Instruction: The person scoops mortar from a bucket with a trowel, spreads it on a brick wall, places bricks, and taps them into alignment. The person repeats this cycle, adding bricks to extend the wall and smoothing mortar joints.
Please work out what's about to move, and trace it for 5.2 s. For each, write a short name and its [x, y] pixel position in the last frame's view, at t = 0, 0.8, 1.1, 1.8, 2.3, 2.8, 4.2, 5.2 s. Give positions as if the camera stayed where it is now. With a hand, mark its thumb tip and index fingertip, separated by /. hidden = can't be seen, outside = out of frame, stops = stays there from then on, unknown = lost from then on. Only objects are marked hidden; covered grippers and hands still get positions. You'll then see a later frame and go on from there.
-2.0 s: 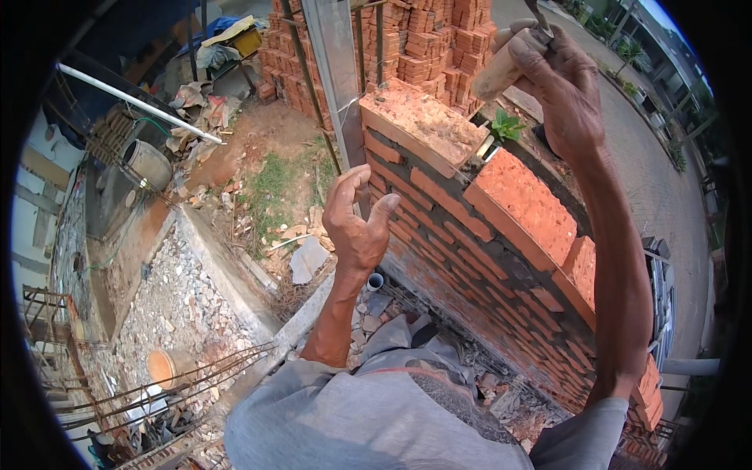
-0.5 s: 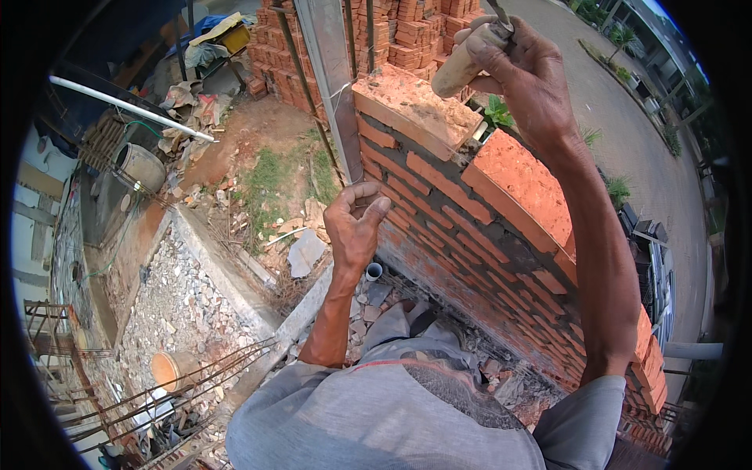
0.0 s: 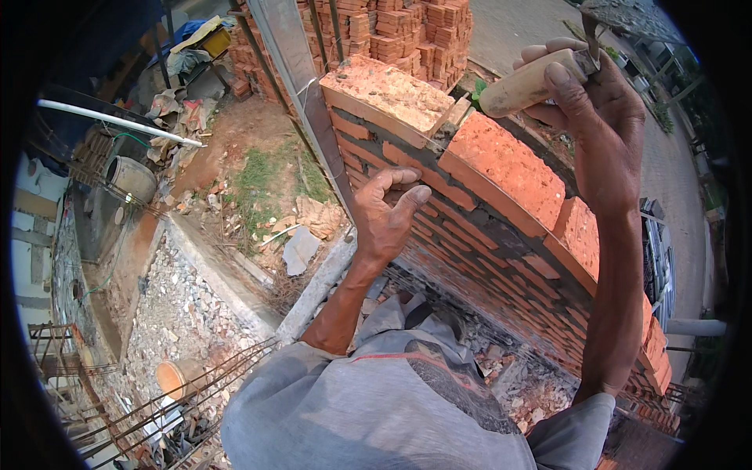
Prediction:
steel trowel with wooden handle: [570, 61] [403, 34] [389, 7] [642, 149] [592, 129] [652, 188] [701, 381] [600, 421]
left hand: [424, 189]/[415, 177] [385, 203]/[380, 199] [391, 203]/[385, 199] [368, 271]/[353, 262] [384, 290]/[369, 289] [354, 307]/[346, 317] [376, 287]/[366, 290] [389, 270]/[384, 272]
right hand: [556, 66]/[545, 41] [401, 20]/[415, 18] outside [642, 132]/[637, 102] [619, 126]/[624, 110] [655, 178]/[658, 158] [695, 363]/[702, 358] [598, 397]/[595, 401]

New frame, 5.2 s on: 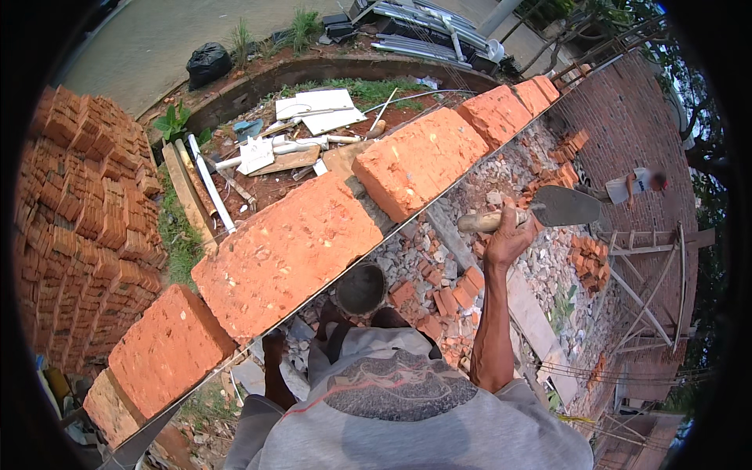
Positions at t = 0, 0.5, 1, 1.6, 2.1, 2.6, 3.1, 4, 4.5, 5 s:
steel trowel with wooden handle: [543, 210] [493, 194] [483, 193] [626, 172] [600, 166] [421, 312] [356, 317] [412, 300] [408, 273] [399, 286]
round mortar bucket: [360, 288] [360, 288] [360, 288] [360, 288] [360, 288] [360, 288] [369, 287] [418, 272] [425, 276] [426, 277]
left hand: [283, 334]/[284, 338] [282, 325]/[281, 330] [283, 325]/[281, 327] [280, 320]/[280, 323] [285, 325]/[284, 328] [299, 333]/[295, 339] [372, 268]/[368, 261] [426, 255]/[424, 250] [430, 261]/[427, 260] [429, 263]/[426, 262]
right hand: [513, 203]/[514, 203] [457, 224]/[470, 228] [445, 228]/[461, 231] [602, 153]/[595, 146] [580, 155]/[574, 161] [410, 322]/[408, 324] [352, 320]/[352, 319] [405, 316]/[406, 317] [404, 290]/[404, 287] [396, 296]/[396, 295]

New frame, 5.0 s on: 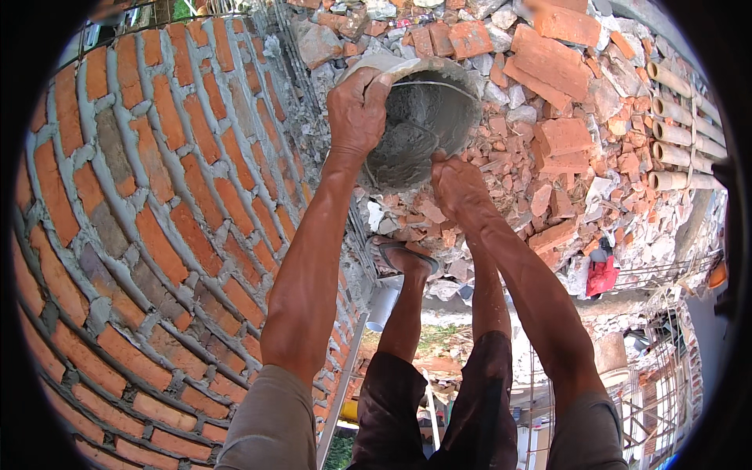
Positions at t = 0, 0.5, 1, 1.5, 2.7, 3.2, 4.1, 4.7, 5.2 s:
steel trowel with wooden handle: [423, 143] [434, 118] [420, 126] [415, 126] [385, 203] [427, 147] [442, 187] hidden hidden
round mortar bucket: [417, 120] [411, 128] [413, 125] [406, 127] [390, 135] [390, 130] [354, 117] stops
left hand: [385, 75]/[384, 76] [379, 93]/[378, 93] [378, 91]/[376, 87] [361, 88]/[366, 84] [338, 113]/[342, 107] [352, 107]/[349, 104] [277, 162]/[245, 146] unknown
right hand: [435, 173]/[436, 163] [429, 149]/[430, 142] [415, 178]/[416, 175] [417, 161]/[412, 151] [390, 173]/[367, 186] [457, 186]/[463, 173] [478, 249]/[481, 225] unknown

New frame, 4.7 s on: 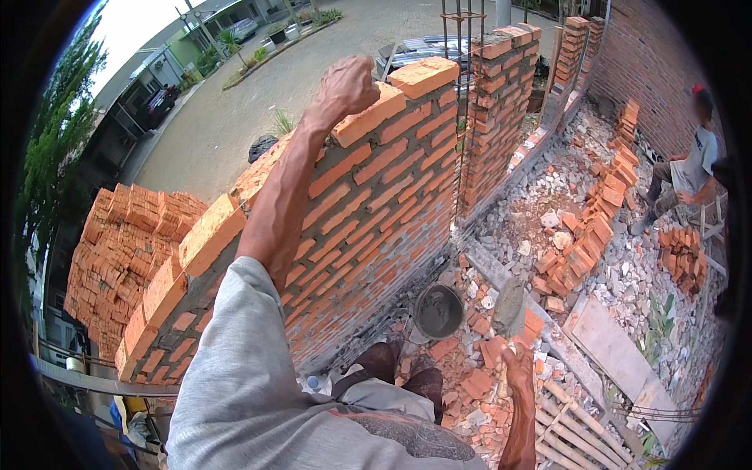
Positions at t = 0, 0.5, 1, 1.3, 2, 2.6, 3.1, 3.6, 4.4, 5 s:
steel trowel with wooden handle: [509, 317] [487, 265] [410, 180] [379, 146] [358, 126] [412, 185] [391, 94] [402, 73] [353, 106] [357, 112]
orange clay brick: [369, 113] [369, 113] [370, 107] [325, 46] [278, 295] [322, 344] [327, 357] [323, 354] [344, 328] [348, 310]
left hand: [369, 87]/[365, 72] [372, 104]/[372, 88] [380, 98]/[370, 94] [327, 34]/[334, 22] [273, 318]/[251, 275] [323, 351]/[311, 327] [329, 360]/[318, 343] [325, 356]/[314, 340] [342, 342]/[331, 315] [343, 329]/[334, 299]
right hand: [505, 349]/[506, 348] [487, 299]/[501, 293] [412, 210]/[415, 219] [379, 171]/[382, 183] [389, 140]/[356, 144] [419, 221]/[421, 224] [428, 94]/[446, 88] [441, 70]/[451, 70] [386, 114]/[401, 110] [401, 117]/[414, 115]

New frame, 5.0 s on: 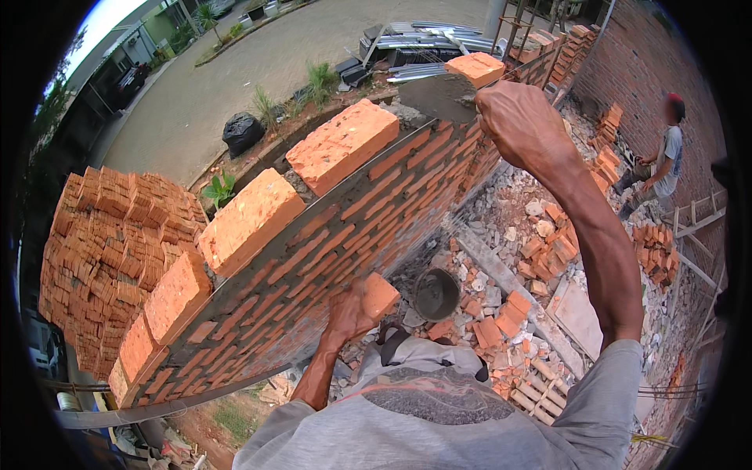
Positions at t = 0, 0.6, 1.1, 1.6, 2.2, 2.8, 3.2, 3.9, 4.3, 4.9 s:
steel trowel with wooden handle: [444, 98] [561, 85] [533, 361] [504, 351] [515, 285] [476, 150] [564, 45] [505, 13] [533, 88] [416, 167]
orange clay brick: [376, 298] [461, 180] [437, 75] [443, 91] [434, 91] [428, 89] stops
left hand: [374, 318]/[362, 288] [416, 191]/[391, 127] [422, 70]/[410, 60] [430, 86]/[415, 78] [420, 90]/[421, 73] [419, 92]/[421, 76] [421, 90]/[422, 77] [420, 89]/[419, 79] [421, 87]/[419, 76] [413, 79]/[414, 74]
right hand: [491, 113]/[504, 115] [569, 131]/[573, 134] [526, 373]/[531, 378] [500, 370]/[505, 370] [517, 309]/[520, 313] [467, 196]/[480, 186] [512, 62]/[509, 60] [460, 30]/[468, 33] [495, 97]/[498, 107] [383, 206]/[385, 206]

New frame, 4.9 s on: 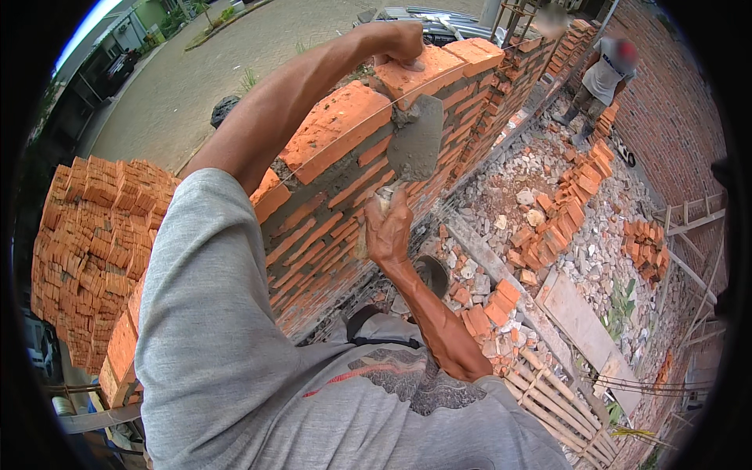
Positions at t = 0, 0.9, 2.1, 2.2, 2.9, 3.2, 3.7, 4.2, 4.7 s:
steel trowel with wooden handle: [409, 153] [472, 384] [425, 296] [421, 298] [432, 299] [473, 236] [485, 69] [509, 143] [543, 82]
short orange clay brick: [475, 54] [476, 60] [281, 366] [268, 383] [293, 358] [319, 362] [319, 356] [313, 345] [325, 332]
left hand: [408, 62]/[409, 57] [480, 63]/[467, 54] [287, 374]/[272, 356] [275, 387]/[257, 371] [298, 365]/[283, 360] [323, 364]/[309, 366] [325, 355]/[319, 362] [324, 339]/[315, 342] [330, 330]/[319, 331]
right hand: [372, 194]/[375, 194] [452, 389]/[455, 394] [424, 305]/[423, 305] [422, 306]/[422, 307] [444, 315]/[438, 315] [484, 280]/[482, 269] [506, 69]/[483, 64] [519, 132]/[499, 127] [551, 131]/[559, 130]

